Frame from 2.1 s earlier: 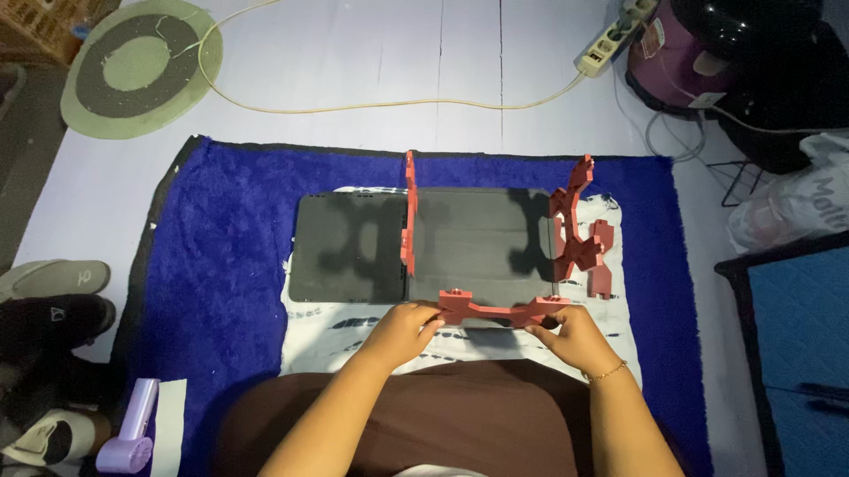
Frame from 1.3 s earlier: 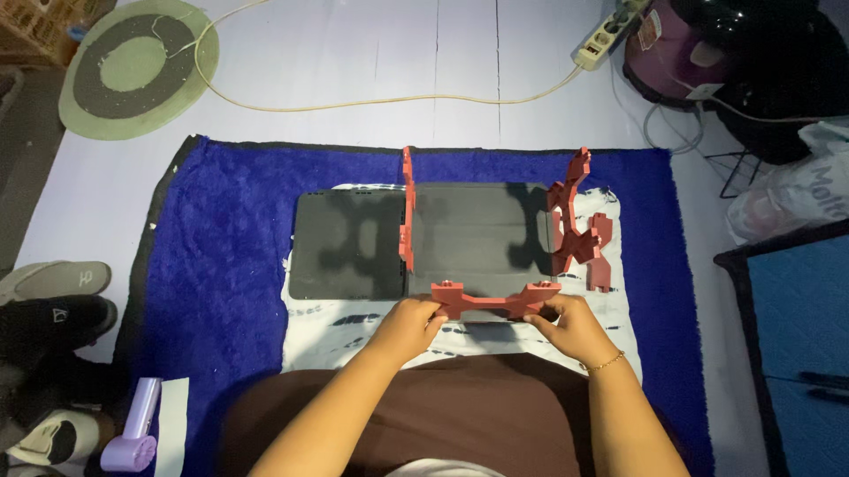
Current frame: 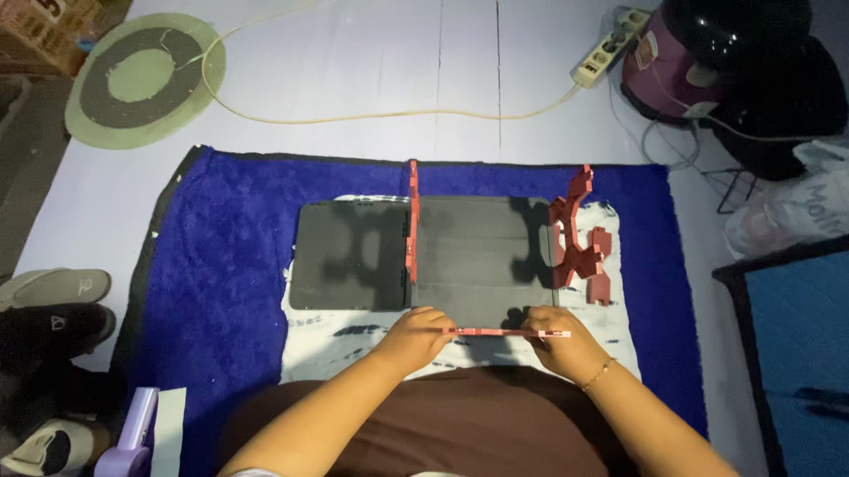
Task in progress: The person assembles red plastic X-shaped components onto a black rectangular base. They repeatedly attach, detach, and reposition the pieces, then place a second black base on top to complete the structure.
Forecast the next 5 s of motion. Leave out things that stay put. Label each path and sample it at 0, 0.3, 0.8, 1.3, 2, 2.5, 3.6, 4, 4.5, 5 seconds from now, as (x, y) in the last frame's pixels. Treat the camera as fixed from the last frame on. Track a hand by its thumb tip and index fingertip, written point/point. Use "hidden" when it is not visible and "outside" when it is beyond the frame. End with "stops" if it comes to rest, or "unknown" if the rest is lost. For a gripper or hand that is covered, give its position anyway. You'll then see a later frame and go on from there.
red X-shaped plastic piece: (507, 333) (502, 333) (502, 332) (502, 332) (501, 332) (502, 330) hidden hidden hidden (472, 325)
black square plastic panel: (349, 256) (349, 256) (349, 256) (345, 255) (349, 251) (343, 249) (490, 234) (498, 250) (542, 246) (574, 248)
red and black plastic rack: (483, 258) (483, 258) (483, 258) (483, 258) (483, 258) (483, 258) hidden hidden (426, 248) (422, 239)
left hand: (453, 336)/(446, 334) (453, 335)/(444, 335) (348, 283)/(334, 267) (308, 286)/(293, 295) (309, 277)/(309, 290) (301, 277)/(288, 287) (392, 312)/(382, 285) (392, 275)/(398, 274) (437, 281)/(456, 275) (420, 297)/(420, 258)
right hand: (529, 337)/(528, 334) (527, 340)/(520, 337) (524, 338)/(522, 333) (525, 339)/(522, 333) (525, 338)/(522, 330) (524, 338)/(524, 333) (586, 297)/(602, 249) (594, 298)/(597, 258) (637, 296)/(630, 258) (632, 297)/(624, 262)

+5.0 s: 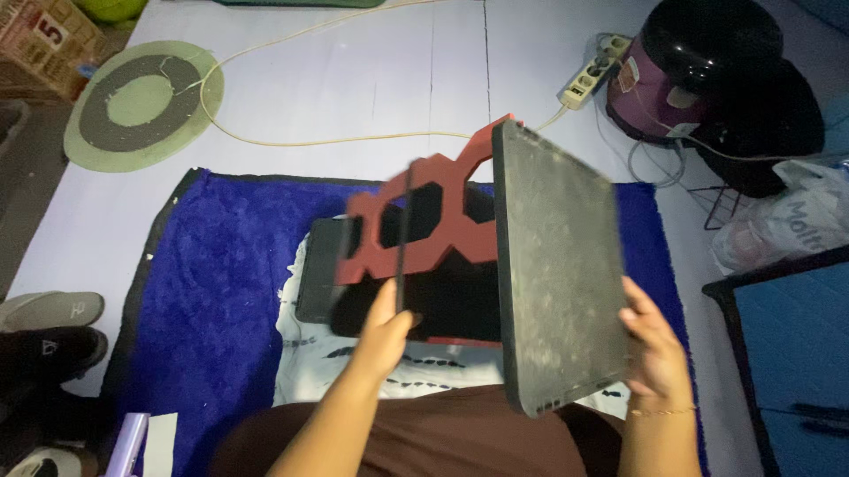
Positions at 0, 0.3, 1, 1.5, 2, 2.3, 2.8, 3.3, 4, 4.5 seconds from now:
red X-shaped plastic piece: (464, 343) (447, 345) (462, 359) stops
black square plastic panel: (562, 265) (507, 302) (542, 324) (598, 304) (603, 295) (601, 313) (613, 311) (627, 285) (588, 256) (546, 283)
red and black plastic rack: (415, 258) (367, 267) (402, 289) stops
left hand: (414, 316)/(413, 277) (373, 329)/(368, 291) (419, 337)/(394, 308) (415, 345)/(417, 321) outside outside/(451, 450) (461, 341)/(461, 299) (539, 398)/(559, 357) (572, 352)/(562, 333) (579, 361)/(566, 344)
right hand: (621, 312)/(613, 277) (534, 301)/(526, 274) (529, 301)/(511, 298) (542, 284)/(515, 303) (557, 267)/(525, 285) (607, 296)/(562, 304) (606, 288)/(565, 297) (582, 279)/(529, 299) (566, 299)/(543, 304) (558, 294)/(583, 260)

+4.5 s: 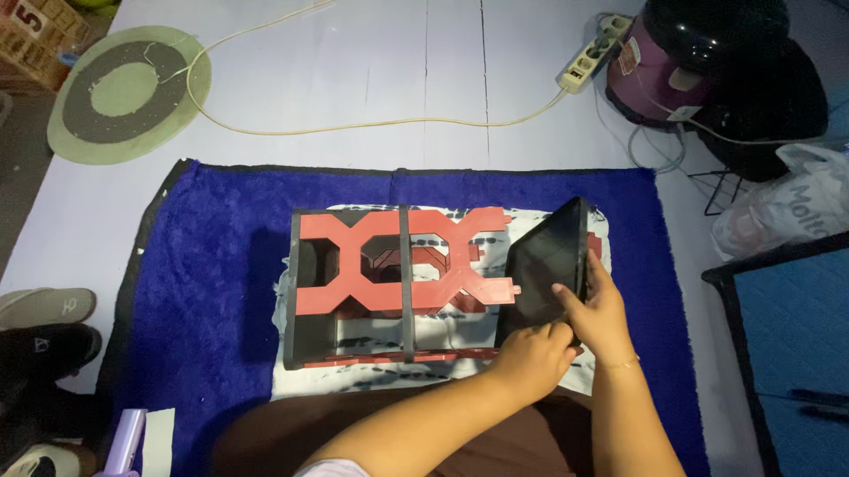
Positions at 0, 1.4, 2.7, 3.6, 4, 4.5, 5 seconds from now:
red X-shaped plastic piece: (459, 354) (464, 353) (465, 347) stops
black square plastic panel: (547, 276) (531, 274) (525, 276) (515, 273) (522, 271) (522, 269) (507, 267)
left hand: (580, 355)/(567, 339) (494, 237)/(484, 206) (494, 236)/(485, 205) (503, 319)/(502, 274) (511, 311)/(504, 280) (511, 308)/(506, 275) (504, 301)/(498, 269)
right hand: (559, 287)/(584, 252) (539, 294)/(535, 242) (528, 302)/(523, 246) (518, 313)/(521, 256) (535, 315)/(525, 271) (535, 311)/(525, 268) (525, 300)/(518, 282)

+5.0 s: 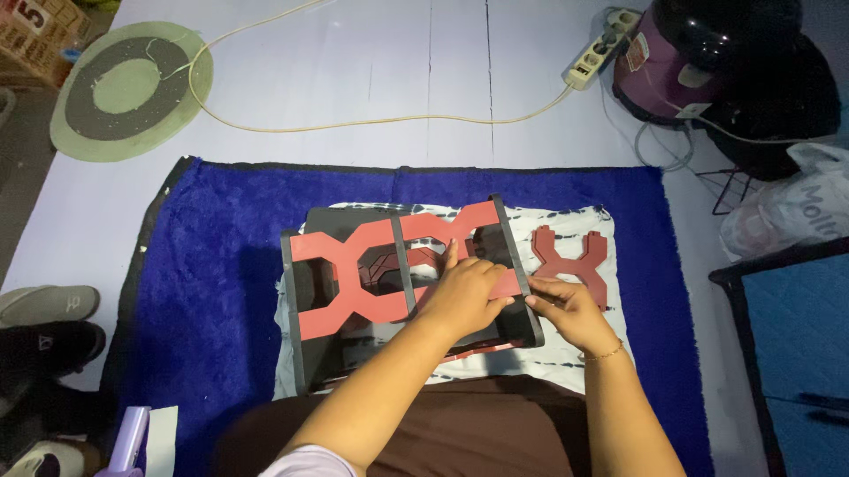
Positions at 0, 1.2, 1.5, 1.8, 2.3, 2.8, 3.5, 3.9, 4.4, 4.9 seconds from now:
red X-shaped plastic piece: (475, 351) (474, 326) (483, 313) (483, 306) (484, 282) (486, 285) (488, 285) (488, 283) (487, 282) (487, 267)
black square plastic panel: (512, 268) (511, 249) (527, 277) (539, 285) (540, 277) stops
red and black plastic rack: (405, 286) (407, 274) (418, 296) (423, 300) (427, 280) stops
left hand: (509, 302)/(502, 270) (401, 349)/(389, 342) (400, 299)/(377, 287) (399, 274)/(384, 263) (516, 260)/(519, 208) (518, 256)/(513, 227) (519, 255)/(512, 222) (520, 254)/(512, 223) (517, 249)/(510, 222) (519, 340)/(528, 288)
right hand: (530, 302)/(523, 283) (516, 321)/(525, 315) (537, 295)/(553, 298) (541, 290)/(560, 308) (536, 267)/(551, 284) (540, 254)/(549, 231) (542, 258)/(552, 237) (536, 257)/(546, 237) (530, 259)/(541, 238) (544, 331)/(559, 296)

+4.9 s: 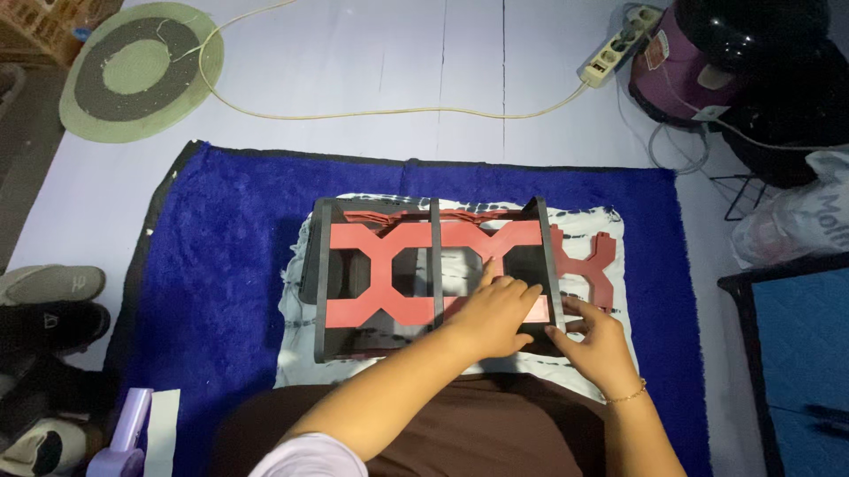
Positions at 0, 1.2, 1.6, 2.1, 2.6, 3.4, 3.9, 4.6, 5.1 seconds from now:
red X-shaped plastic piece: (492, 266) (486, 260) (484, 262) (479, 261) (480, 266) (480, 230) stops
black square plastic panel: (545, 276) (538, 270) (536, 270) (530, 272) (532, 270) (546, 287) stops
red and black plastic rack: (435, 278) (431, 279) (429, 278) (422, 279) (425, 278) (438, 298) stops
left hand: (523, 341)/(534, 289) (534, 323)/(534, 288) (534, 320)/(532, 287) (523, 343)/(516, 283) (345, 361)/(334, 340) (332, 252)/(319, 259) (455, 272)/(441, 241) (535, 290)/(531, 258) (537, 287)/(532, 254)
right hand: (548, 333)/(563, 298) (559, 327)/(563, 294) (546, 325)/(557, 293) (537, 340)/(549, 298) (521, 360)/(519, 344) (560, 313)/(566, 302) (555, 297)/(569, 281) (558, 281)/(564, 261) (555, 284)/(563, 266)

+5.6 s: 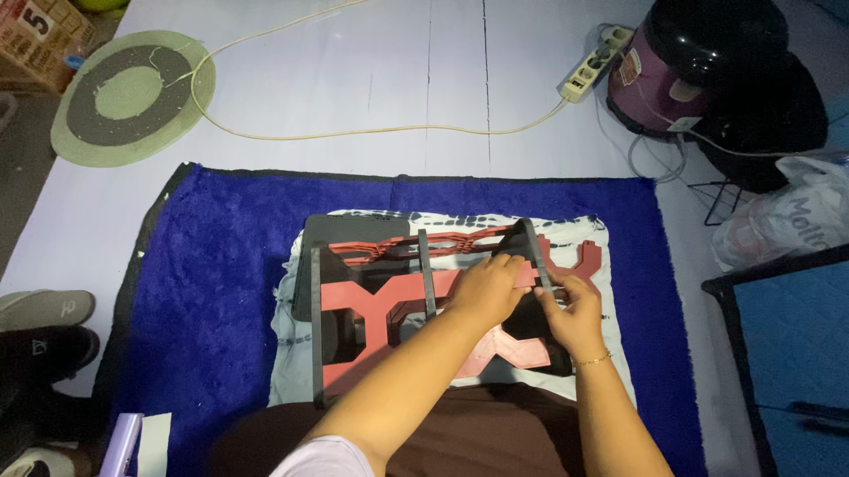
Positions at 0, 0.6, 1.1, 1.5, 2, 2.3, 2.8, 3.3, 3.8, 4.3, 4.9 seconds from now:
red X-shaped plastic piece: (466, 242) (464, 238) (464, 241) (464, 239) (463, 237) (463, 237) (460, 240) (460, 238) (443, 205) hidden hidden
black square plastic panel: (535, 297) (531, 293) (532, 296) (534, 294) (535, 289) (535, 288) (534, 291) (528, 289) (524, 246) (495, 273) (496, 288)
red and black plastic rack: (427, 307) (423, 304) (429, 309) (429, 307) (430, 304) (431, 305) (429, 307) (427, 306) (407, 287) (469, 307) hidden
left hand: (524, 291)/(521, 259) (517, 285)/(518, 261) (525, 385)/(533, 324) (537, 368)/(533, 334) (541, 363)/(536, 326) (539, 360)/(536, 326) (539, 362)/(535, 328) (538, 362)/(533, 330) (533, 328)/(525, 282) (381, 342)/(403, 307) (455, 259)/(407, 204)
right hand: (538, 291)/(546, 274) (531, 293)/(539, 271) (543, 370)/(556, 321) (559, 361)/(559, 325) (563, 353)/(562, 321) (563, 351)/(562, 319) (573, 348)/(569, 334) (557, 345)/(559, 345) (589, 308)/(579, 298) (582, 338)/(611, 307) (557, 263)/(581, 223)

